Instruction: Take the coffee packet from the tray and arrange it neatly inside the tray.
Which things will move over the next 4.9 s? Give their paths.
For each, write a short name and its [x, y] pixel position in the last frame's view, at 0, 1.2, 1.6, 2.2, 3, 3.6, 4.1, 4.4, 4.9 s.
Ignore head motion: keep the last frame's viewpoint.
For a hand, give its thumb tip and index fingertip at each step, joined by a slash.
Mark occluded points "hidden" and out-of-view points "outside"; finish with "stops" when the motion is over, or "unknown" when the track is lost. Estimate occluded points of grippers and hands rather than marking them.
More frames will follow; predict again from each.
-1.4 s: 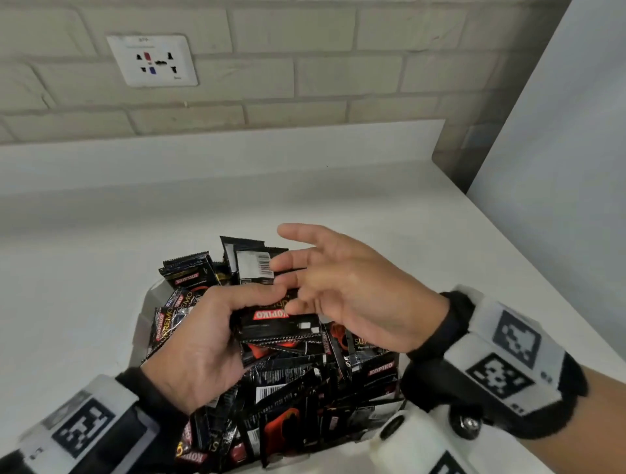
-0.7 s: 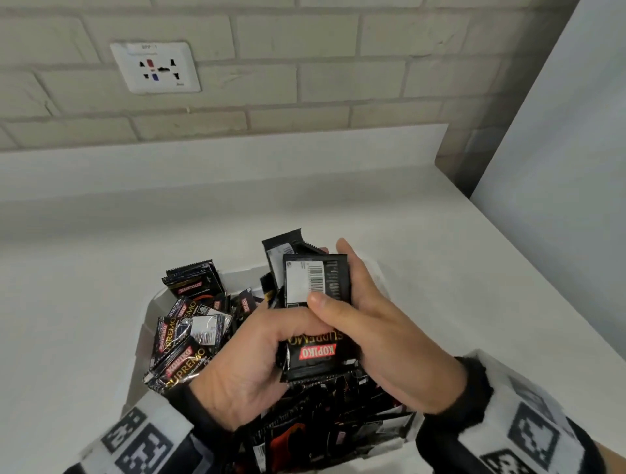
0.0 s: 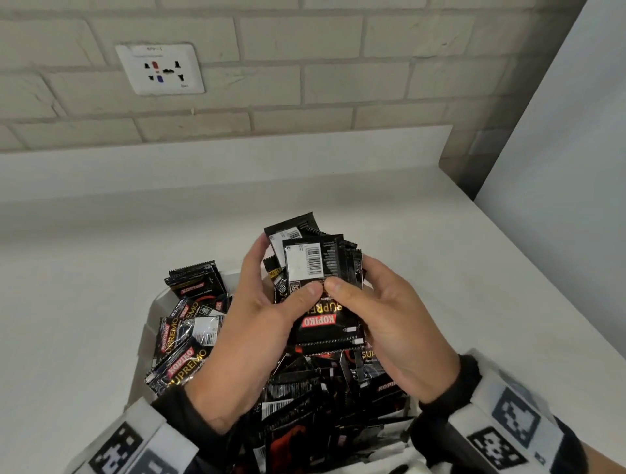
bunch of black coffee packets: [316, 288] [294, 320] [288, 316] [260, 312] [251, 308] [258, 309] [283, 297] [283, 303] [275, 309]
black Kopiko coffee packet: hidden [302, 302] [304, 299] [342, 246] [338, 266] [335, 266] [335, 254] stops
black Kopiko coffee packet: hidden hidden hidden [270, 315] [259, 314] [268, 315] [306, 306] [307, 296] [326, 235]
left hand: [323, 284]/[284, 225] [283, 280]/[321, 280] [310, 325]/[295, 289] [269, 321]/[260, 258] [257, 319]/[251, 266] [266, 319]/[253, 254] [307, 327]/[278, 265] [281, 304]/[298, 263] [282, 307]/[271, 268]
right hand: [320, 282]/[322, 250] [299, 359]/[284, 300] [307, 354]/[284, 299] [359, 225]/[357, 226] [337, 247]/[343, 244] [335, 248]/[328, 223] [302, 350]/[274, 281] [309, 314]/[281, 279] [338, 230]/[318, 245]

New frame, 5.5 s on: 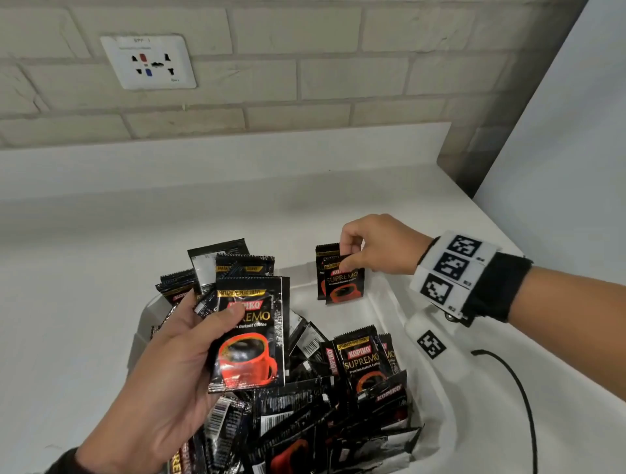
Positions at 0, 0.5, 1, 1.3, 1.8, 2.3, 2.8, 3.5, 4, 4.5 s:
bunch of black coffee packets: [243, 318] [248, 319] [263, 311] [275, 305] [260, 299] [230, 317] [231, 313] [234, 310] [240, 311] [261, 300]
black Kopiko coffee packet: [248, 333] [253, 332] [267, 325] [290, 323] [292, 322] [276, 325] [346, 261] [339, 279] stops
black Kopiko coffee packet: hidden hidden hidden hidden hidden hidden [257, 330] [259, 325] [265, 327] [286, 316]
left hand: [245, 311]/[232, 260] [250, 313]/[222, 263] [270, 307]/[249, 283] [290, 304]/[278, 273] [278, 299]/[293, 272] [258, 315]/[278, 295] [243, 308]/[255, 286] [253, 303]/[239, 311] [258, 307]/[260, 292] [278, 291]/[285, 274]
right hand: [335, 269]/[344, 258] [329, 259]/[340, 249] [308, 258]/[312, 245] [289, 312]/[299, 250] [299, 299]/[299, 292] [291, 290]/[288, 295] [363, 246]/[362, 232] [339, 265]/[343, 260] [334, 258]/[338, 250] [293, 274]/[292, 252]

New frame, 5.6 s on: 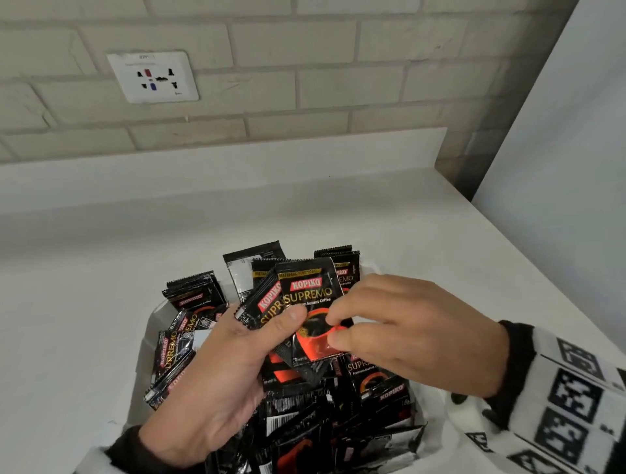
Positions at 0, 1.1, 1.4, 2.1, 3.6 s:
bunch of black coffee packets: [274, 313] [224, 314] [227, 319] [241, 317] [263, 322]
black Kopiko coffee packet: [312, 311] [351, 285] [346, 291] [341, 286] [337, 287]
black Kopiko coffee packet: hidden [254, 346] [256, 351] [268, 348] [379, 251]
left hand: [322, 314]/[321, 319] [263, 361]/[256, 299] [261, 343]/[257, 305] [270, 376]/[268, 301] [266, 294]/[276, 294]
right hand: [342, 337]/[335, 339] [359, 268]/[355, 265] [349, 278]/[347, 273] [340, 259]/[334, 243] [377, 272]/[391, 270]

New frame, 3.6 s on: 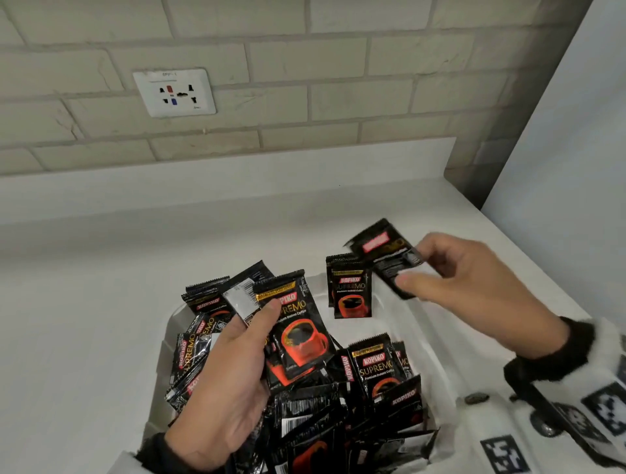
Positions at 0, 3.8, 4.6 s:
bunch of black coffee packets: [279, 325] [155, 353] [231, 331]
black Kopiko coffee packet: hidden [175, 348] [247, 331]
black Kopiko coffee packet: hidden [112, 331] [194, 303]
left hand: [282, 298]/[291, 299] [173, 340]/[172, 350] [277, 342]/[254, 309]
right hand: [390, 278]/[403, 276] [371, 255]/[393, 244] [376, 256]/[390, 244]

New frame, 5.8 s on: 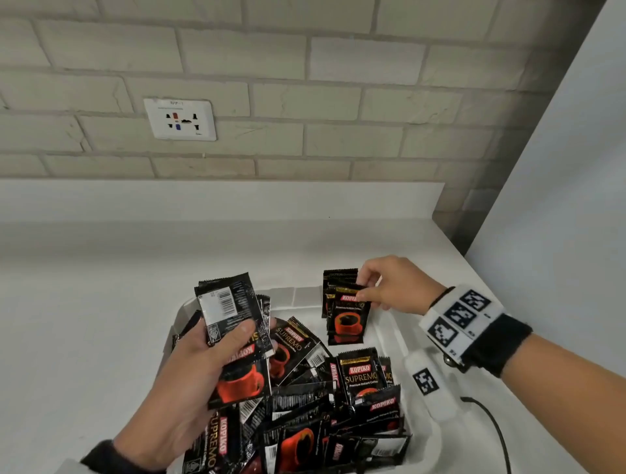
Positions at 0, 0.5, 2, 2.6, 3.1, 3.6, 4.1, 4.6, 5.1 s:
bunch of black coffee packets: [235, 337] [237, 341] [300, 355] [294, 344] [294, 347] [281, 336] [254, 326] [253, 333] [258, 337]
black Kopiko coffee packet: [231, 315] [239, 321] [357, 284] [311, 336] [342, 307] [327, 348] [360, 303] [350, 313] [350, 316]
left hand: [256, 327]/[259, 308] [279, 339]/[269, 305] [302, 339]/[318, 326] [305, 346]/[311, 316] [297, 329]/[309, 324] [308, 337]/[312, 315] [259, 307]/[270, 300] [259, 315]/[271, 312] [263, 314]/[275, 322]
right hand: [352, 295]/[355, 290] [352, 289]/[355, 287] [337, 278]/[344, 283] [341, 347]/[308, 338] [337, 293]/[342, 270] [310, 334]/[316, 307] [352, 296]/[360, 279] [340, 302]/[354, 285] [340, 295]/[351, 270]

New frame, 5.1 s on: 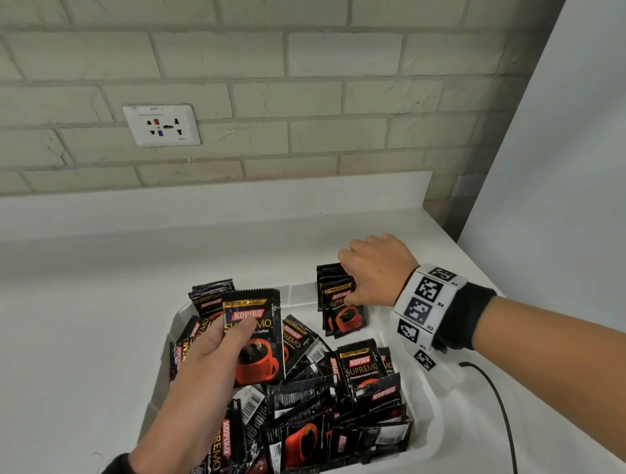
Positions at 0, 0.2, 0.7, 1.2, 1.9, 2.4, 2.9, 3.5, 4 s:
bunch of black coffee packets: [253, 337] [268, 334] [342, 300] [344, 307] [343, 308] [341, 318] [341, 318] hidden hidden
black Kopiko coffee packet: [344, 309] [350, 324] [350, 324] hidden hidden hidden hidden hidden hidden
small stack of black coffee packets: [362, 367] [362, 367] [362, 367] [362, 367] [362, 367] [362, 367] [369, 376] [368, 328] [332, 323]
left hand: [257, 314]/[269, 321] [265, 328]/[278, 330] [283, 324]/[285, 295] [322, 300]/[315, 260] [340, 307]/[323, 249] [330, 278]/[321, 220] [292, 312]/[292, 251] [310, 341]/[311, 297] [331, 340]/[332, 306]
right hand: [335, 289]/[344, 263] [311, 276]/[317, 261] [336, 284]/[336, 276] [334, 294]/[347, 287] [332, 298]/[342, 281] [360, 340]/[350, 334] [362, 385]/[362, 359] [359, 328]/[354, 295] [332, 310]/[339, 275]

